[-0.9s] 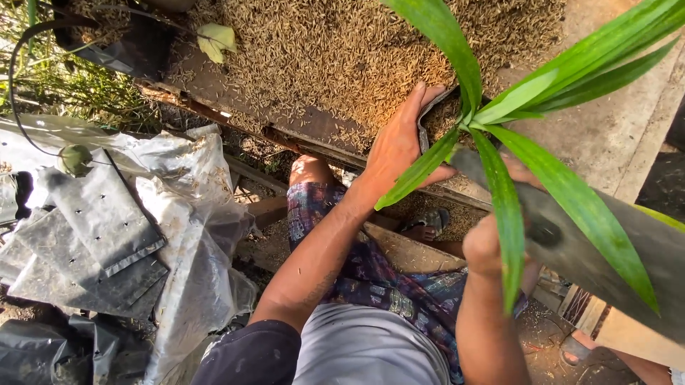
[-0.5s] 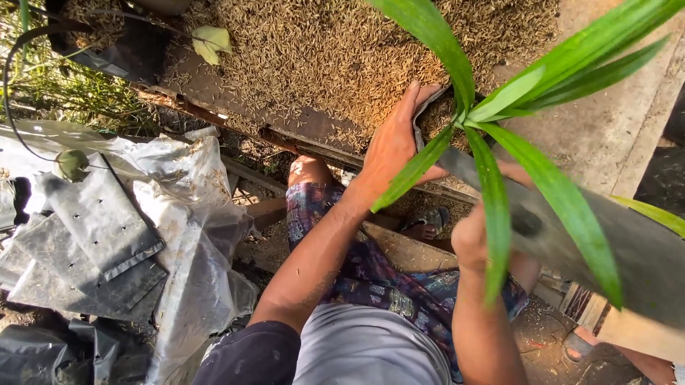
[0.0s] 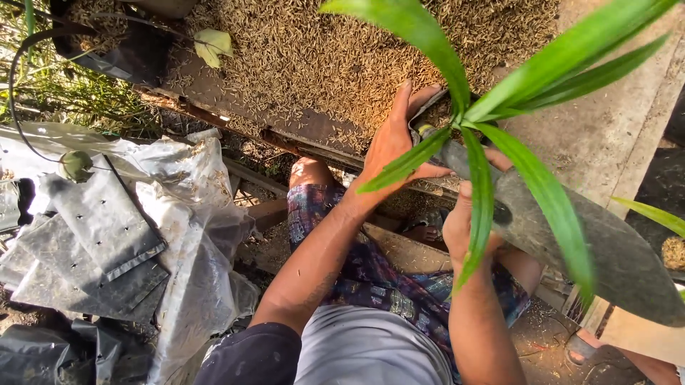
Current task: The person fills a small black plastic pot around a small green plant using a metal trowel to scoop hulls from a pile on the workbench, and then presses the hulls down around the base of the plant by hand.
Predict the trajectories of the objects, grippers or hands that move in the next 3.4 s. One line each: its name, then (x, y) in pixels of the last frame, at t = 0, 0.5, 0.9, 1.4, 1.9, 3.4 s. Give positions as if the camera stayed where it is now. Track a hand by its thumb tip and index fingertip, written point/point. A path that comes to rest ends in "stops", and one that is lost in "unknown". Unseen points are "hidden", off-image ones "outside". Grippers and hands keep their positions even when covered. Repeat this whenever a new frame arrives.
metal trowel: (538, 227) (571, 238) (575, 220) (587, 202) (601, 205) (595, 193)
left hand: (457, 172)/(409, 77) (458, 164)/(413, 77) (459, 167)/(411, 80) (462, 172)/(411, 83) (459, 170)/(416, 82) (460, 161)/(419, 89)
right hand: (476, 175)/(483, 148) (500, 189)/(505, 168) (515, 184)/(511, 175) (532, 184)/(580, 168) (526, 170)/(533, 157) (535, 176)/(523, 183)

